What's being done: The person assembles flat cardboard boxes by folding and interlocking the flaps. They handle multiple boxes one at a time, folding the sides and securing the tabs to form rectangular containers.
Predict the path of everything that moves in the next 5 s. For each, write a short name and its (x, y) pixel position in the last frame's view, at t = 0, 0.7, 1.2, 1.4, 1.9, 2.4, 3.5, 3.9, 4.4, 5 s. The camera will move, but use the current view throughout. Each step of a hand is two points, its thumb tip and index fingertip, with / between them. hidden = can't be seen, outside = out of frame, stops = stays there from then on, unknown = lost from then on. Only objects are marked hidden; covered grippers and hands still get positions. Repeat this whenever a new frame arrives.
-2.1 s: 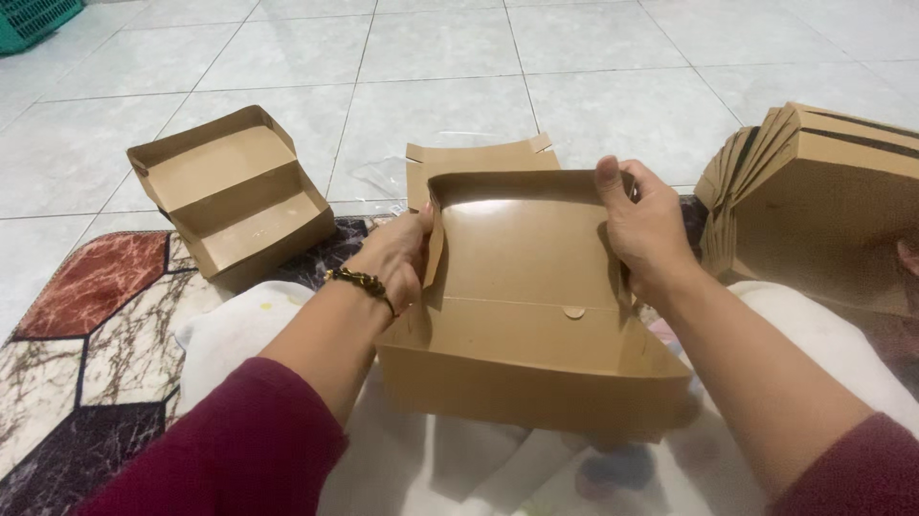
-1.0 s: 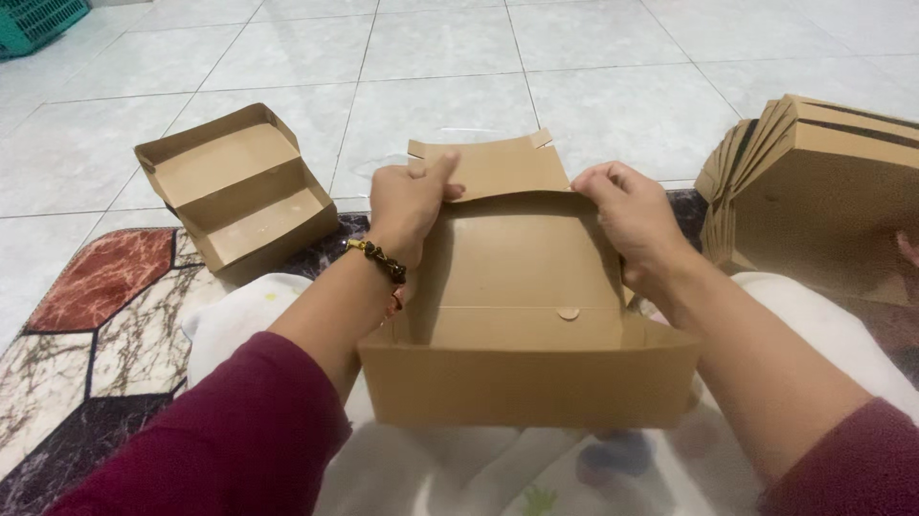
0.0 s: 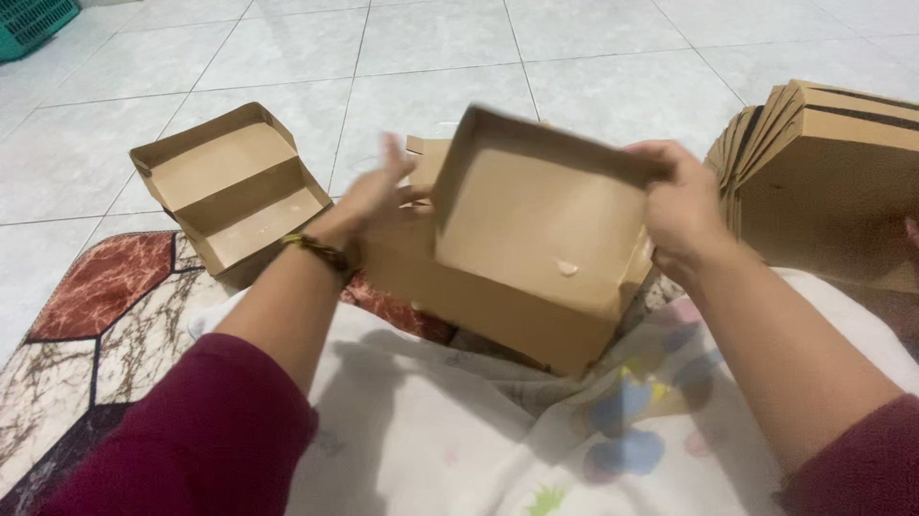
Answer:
brown cardboard box with lid: (517, 251) (491, 178) (460, 223) (455, 229) (475, 253) (504, 295) (396, 166) (375, 136) (322, 131) (260, 148)
brown cardboard box with lid: (233, 192) (233, 192) (233, 192) (233, 192) (233, 192) (233, 192) (197, 183) (260, 202) (258, 205) (291, 246)
left hand: (392, 141)/(415, 165) (437, 146)/(469, 161) (376, 198)/(440, 194) (374, 198)/(435, 200) (408, 197)/(381, 206) (408, 223)/(411, 221) (317, 256)/(292, 244) (347, 271)/(331, 276) (312, 270)/(287, 242) (259, 243)/(212, 231)
right hand: (640, 191)/(619, 157) (558, 202)/(616, 125) (525, 217)/(491, 245) (513, 230)/(488, 249) (542, 259)/(536, 249) (521, 194)/(507, 223) (431, 251)/(405, 226) (413, 223)/(378, 198) (366, 218)/(326, 194) (329, 209)/(285, 200)

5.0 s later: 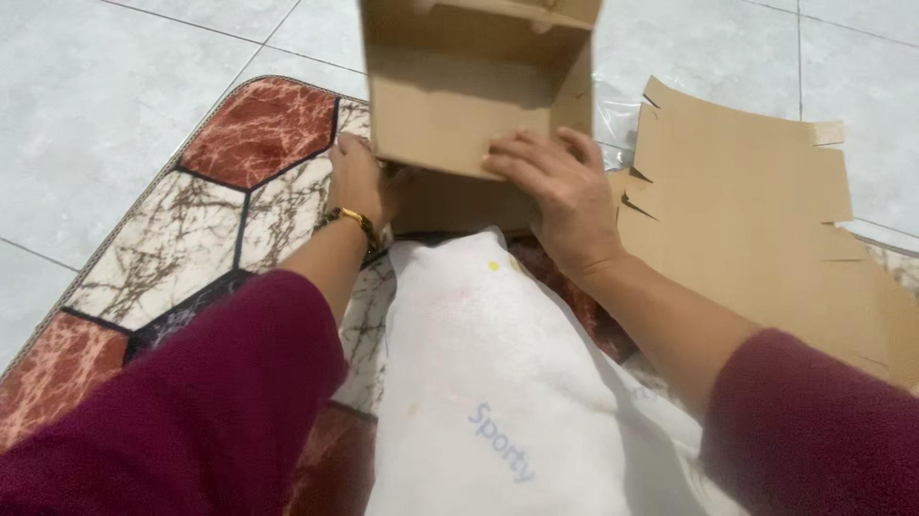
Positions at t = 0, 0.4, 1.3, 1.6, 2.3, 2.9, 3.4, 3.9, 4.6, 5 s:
brown cardboard box with lid: (481, 79) (527, 67) (423, 129) (445, 136) (465, 173) stops
brown cardboard box with lid: (452, 201) (422, 146) (434, 153) hidden hidden hidden hidden hidden hidden hidden
foldable brown cardboard box blank: (747, 236) (747, 236) (747, 236) (747, 236) (734, 241) (785, 278) (801, 273) (829, 271) (814, 268) (781, 278)
left hand: (407, 180)/(361, 151) (370, 171)/(338, 168) (341, 155)/(372, 181) (392, 183)/(368, 173) (560, 245)/(502, 178) (633, 325)/(610, 302) (619, 347)/(609, 291) (619, 314)/(605, 250) (623, 283)/(617, 242) (778, 251)/(738, 291)
right hand: (533, 183)/(494, 159) (550, 183)/(510, 140) (505, 219)/(475, 215) (493, 237)/(477, 228) (638, 336)/(652, 285) (688, 374)/(670, 346) (720, 345)/(711, 344) (749, 322)/(747, 323) outside (877, 363)/(867, 295)

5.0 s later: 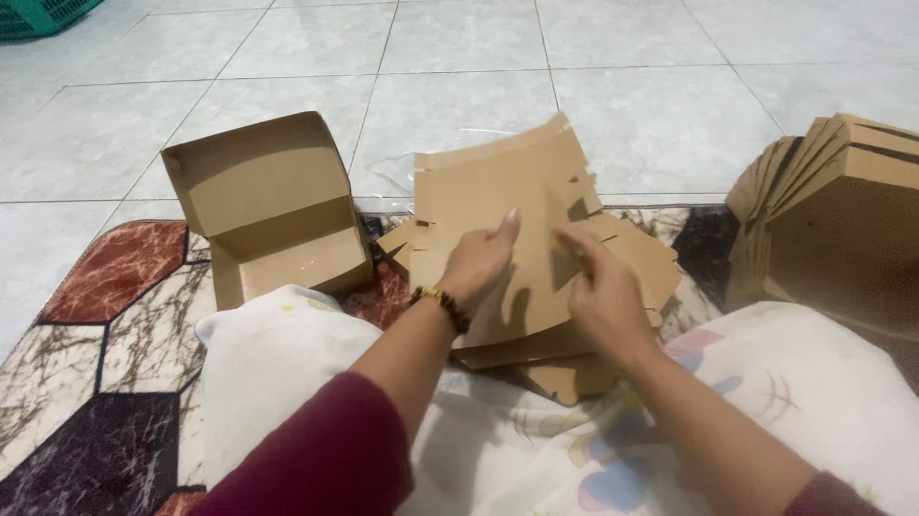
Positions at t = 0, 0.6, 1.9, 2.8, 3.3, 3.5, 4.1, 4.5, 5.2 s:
foldable brown cardboard box blank: (510, 236) (458, 218) (489, 128) (472, 133) (480, 193) (525, 200) (482, 179) (484, 184) (490, 181)
left hand: (513, 219)/(511, 257) (493, 226)/(494, 229) (532, 196)/(529, 198) (517, 187)/(512, 201) (507, 278)/(515, 244) (514, 286)/(530, 264) (507, 225)/(513, 225) (508, 218)/(498, 210) (504, 200)/(503, 200)
right hand: (587, 279)/(563, 232) (571, 238)/(534, 242) (552, 206)/(573, 197) (549, 203)/(538, 246) (591, 210)/(555, 251) (589, 217)/(575, 226) (531, 238)/(537, 251) (534, 229)/(552, 248) (522, 216)/(543, 241)

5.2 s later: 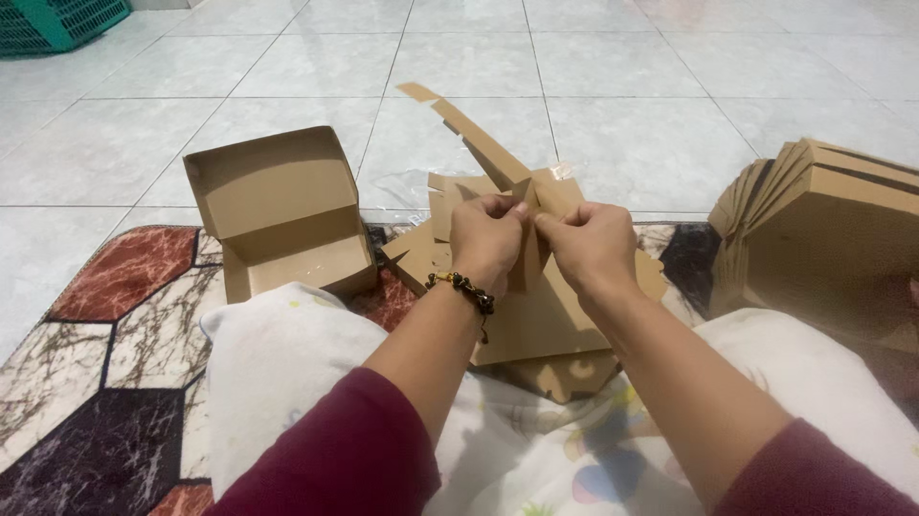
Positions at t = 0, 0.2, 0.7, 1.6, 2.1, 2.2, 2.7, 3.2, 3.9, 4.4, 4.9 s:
foldable brown cardboard box blank: (510, 186) (509, 187) (503, 178) (482, 187) (461, 179) (449, 180) (455, 145) (561, 171) (557, 198) (501, 228) (511, 153)
left hand: (522, 204)/(521, 205) (521, 203)/(522, 202) (526, 203)/(524, 202) (511, 202)/(519, 197) (491, 199)/(498, 180) (494, 192)/(486, 196) (518, 197)/(500, 182) (486, 216)/(484, 226) (528, 184)/(504, 173) (502, 160)/(505, 164) (530, 132)/(530, 120)
right hand: (539, 219)/(558, 243) (540, 220)/(556, 241) (558, 206)/(560, 234) (522, 214)/(516, 188) (519, 192)/(504, 199) (515, 189)/(509, 194) (538, 166)/(522, 187) (688, 188)/(595, 187) (616, 260)/(633, 199) (573, 217)/(546, 201) (576, 160)/(579, 149)

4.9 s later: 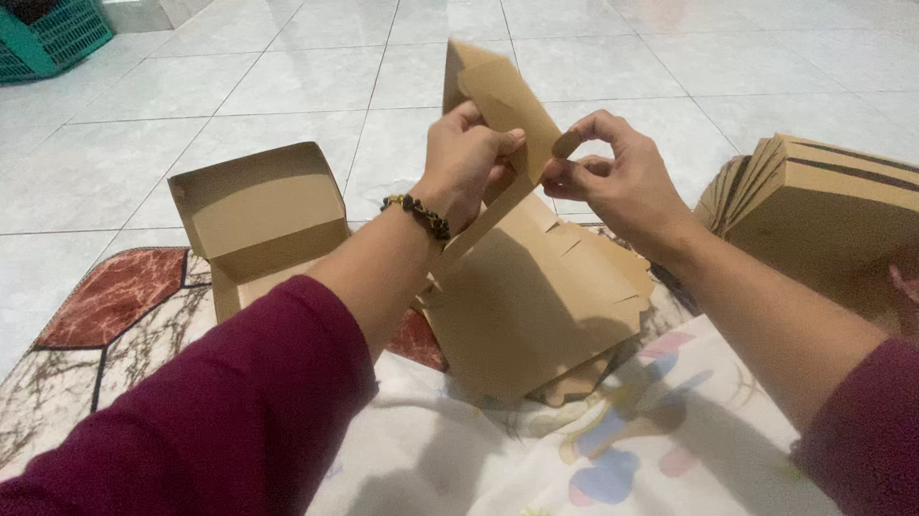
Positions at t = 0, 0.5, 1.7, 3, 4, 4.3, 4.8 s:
foldable brown cardboard box blank: (495, 158) (523, 174) (519, 195) (499, 259) (491, 249) (499, 247) (507, 245)
left hand: (513, 136)/(513, 124) (535, 173)/(541, 165) (522, 171)/(530, 189) (565, 258)/(563, 246) (546, 239)/(540, 239) (554, 236)/(547, 229) (553, 229)/(548, 221)
right hand: (559, 162)/(562, 151) (555, 169)/(580, 172) (569, 182)/(541, 239) (573, 191)/(568, 145) (566, 213)/(560, 222) (569, 231)/(596, 207) (573, 225)/(597, 203)

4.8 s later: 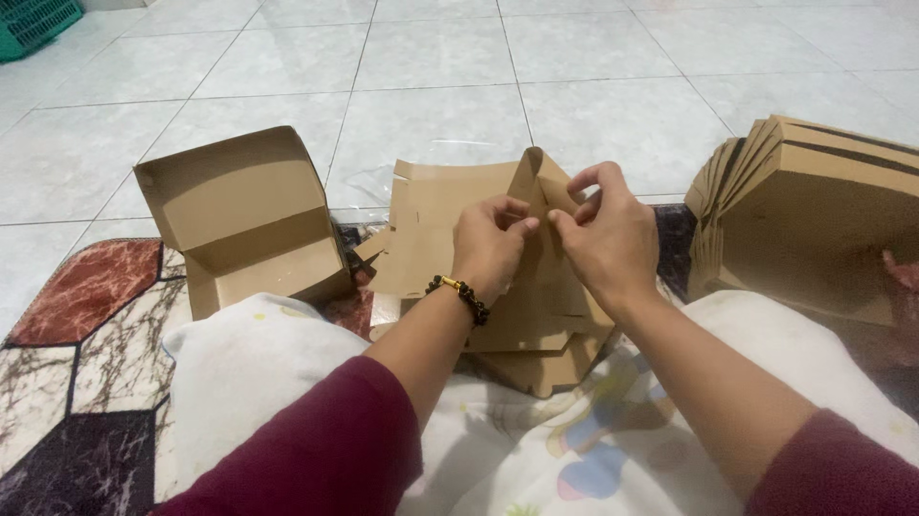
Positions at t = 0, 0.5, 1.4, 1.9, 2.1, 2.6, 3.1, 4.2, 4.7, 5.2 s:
foldable brown cardboard box blank: (488, 236) (484, 238) (483, 236) (486, 235) (486, 239) (492, 241) (494, 261) (505, 312) (505, 331) (513, 219)
left hand: (535, 219)/(530, 211) (527, 226)/(522, 212) (510, 214)/(511, 195) (512, 211)/(512, 194) (513, 220)/(514, 212) (459, 232)/(425, 223) (419, 231)/(421, 212) (497, 275)/(477, 258) (499, 270)/(495, 281) (549, 187)/(498, 175)
right hand: (555, 214)/(579, 192) (555, 196)/(549, 181) (539, 211)/(537, 165) (540, 214)/(536, 173) (536, 204)/(531, 194) (538, 217)/(540, 231) (556, 218)/(555, 212) (543, 265)/(539, 254) (549, 285)/(551, 278) (589, 208)/(587, 211)

